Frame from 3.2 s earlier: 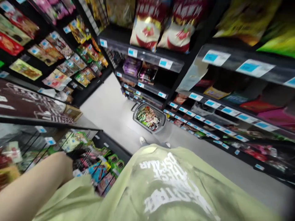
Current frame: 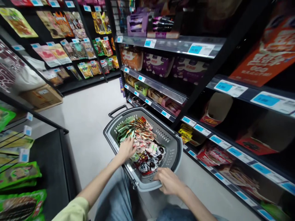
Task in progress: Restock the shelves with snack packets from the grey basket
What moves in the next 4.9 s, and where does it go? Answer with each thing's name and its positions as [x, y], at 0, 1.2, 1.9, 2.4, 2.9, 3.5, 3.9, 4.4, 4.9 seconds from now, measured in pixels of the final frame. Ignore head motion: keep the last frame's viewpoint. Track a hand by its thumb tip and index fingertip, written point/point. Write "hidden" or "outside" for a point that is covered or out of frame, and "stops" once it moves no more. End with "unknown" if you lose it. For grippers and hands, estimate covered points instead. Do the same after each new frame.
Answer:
first bunch of pale green snack packets: [127, 135] [144, 134] [167, 140] [170, 142] [167, 139] [164, 144] [168, 144] [183, 137] [173, 138]
left hand: [137, 146]/[134, 141] [144, 127]/[141, 127] [166, 130]/[167, 131] [167, 133]/[167, 133] [162, 128]/[163, 130] [159, 130]/[160, 135] [162, 136]/[166, 137] [171, 146]/[176, 134] [164, 131]/[165, 131]
right hand: [162, 188]/[158, 185] [160, 150]/[165, 137] [172, 137]/[173, 133] [181, 134]/[177, 133] [176, 137]/[176, 134] [170, 141]/[173, 138] [168, 142]/[173, 139] [181, 136]/[188, 134] [178, 140]/[181, 134]

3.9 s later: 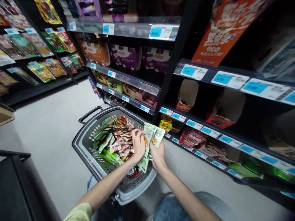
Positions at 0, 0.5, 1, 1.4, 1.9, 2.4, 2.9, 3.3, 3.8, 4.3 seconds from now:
first bunch of pale green snack packets: [150, 141] [163, 130] [153, 134] [152, 132] [152, 132] [146, 134] [151, 133] [154, 133] [147, 139] [148, 134]
left hand: [142, 135]/[146, 135] [152, 143]/[155, 129] [142, 130]/[144, 129] [143, 129]/[138, 121] [144, 130]/[146, 129] [149, 134]/[150, 133] [138, 128]/[135, 122] [139, 132]/[142, 125] [148, 135]/[144, 129] [143, 134]/[146, 139]
right hand: [149, 140]/[154, 135] [159, 130]/[166, 126] [157, 136]/[159, 128] [159, 129]/[158, 126] [153, 136]/[157, 129] [157, 144]/[151, 134] [167, 130]/[174, 126] [175, 127]/[180, 123] [152, 136]/[157, 134] [143, 146]/[137, 141]

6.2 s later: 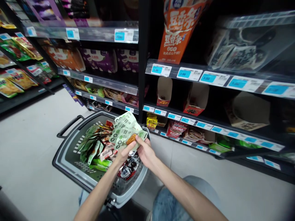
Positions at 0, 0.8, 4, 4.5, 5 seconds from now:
first bunch of pale green snack packets: [128, 131] [125, 142] [188, 128] [196, 141] [170, 158]
small open cardboard display box: [162, 122] [162, 122] hidden [166, 127] [160, 159]
left hand: [133, 141]/[133, 133] [129, 161]/[134, 134] unknown
right hand: [136, 136]/[136, 131] [137, 142]/[132, 139] [185, 137]/[185, 134] [199, 153]/[196, 149] [173, 164]/[172, 161]

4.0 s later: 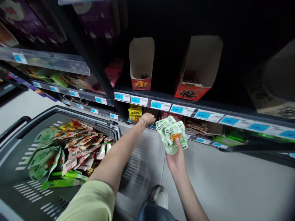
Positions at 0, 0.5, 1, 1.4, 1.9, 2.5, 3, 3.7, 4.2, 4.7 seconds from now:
first bunch of pale green snack packets: [171, 133] [187, 163] [150, 175] [137, 168] [132, 180] outside hidden hidden hidden hidden
second bunch of pale green snack packets: [45, 142] [45, 142] [45, 142] [45, 142] [45, 142] [45, 142] [45, 142] [39, 158] [45, 163] [50, 160]
small open cardboard display box: hidden [153, 121] [149, 160] [147, 167] [139, 176] [114, 205] stops
right hand: [175, 138]/[177, 132] [195, 164]/[193, 155] [160, 172]/[161, 165] [150, 166]/[149, 160] [141, 178]/[138, 170] [146, 172]/[147, 160] outside outside outside outside

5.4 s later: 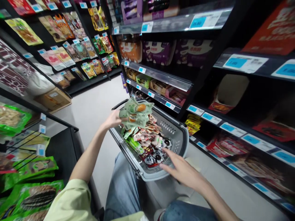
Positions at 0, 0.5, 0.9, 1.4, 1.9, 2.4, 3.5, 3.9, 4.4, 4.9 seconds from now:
second bunch of pale green snack packets: [136, 114] [169, 140] [169, 138] [166, 140] [186, 135] [177, 142] [195, 123] [194, 124] [208, 128] [245, 166]
left hand: [128, 121]/[128, 121] [162, 139]/[159, 136] [168, 130]/[167, 123] [165, 125]/[164, 123] [160, 119]/[160, 117] [167, 137]/[164, 138] [179, 130]/[181, 126] [180, 133]/[182, 124] [188, 141]/[189, 137] [207, 201]/[215, 185]
right hand: [164, 162]/[164, 147] [176, 143]/[172, 140] [168, 147]/[169, 139] [161, 146]/[163, 140] [183, 135]/[185, 131] [175, 148]/[176, 137] [180, 128]/[192, 123] [188, 126]/[199, 119] [193, 136]/[193, 125] [220, 168]/[223, 161]

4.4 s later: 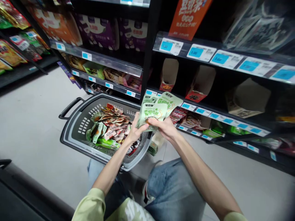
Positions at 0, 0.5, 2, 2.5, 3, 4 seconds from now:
second bunch of pale green snack packets: [158, 109] [184, 128] [156, 147] [156, 147] [156, 147] hidden
third bunch of pale green snack packets: [97, 131] [97, 131] [100, 132] [100, 126] [89, 127] [129, 126]
left hand: [148, 124]/[149, 120] [169, 163]/[172, 150] [106, 140]/[98, 126] [103, 133]/[101, 124] [88, 129]/[91, 122] [119, 127]/[118, 123]
right hand: [149, 120]/[149, 110] [174, 135]/[174, 129] unknown

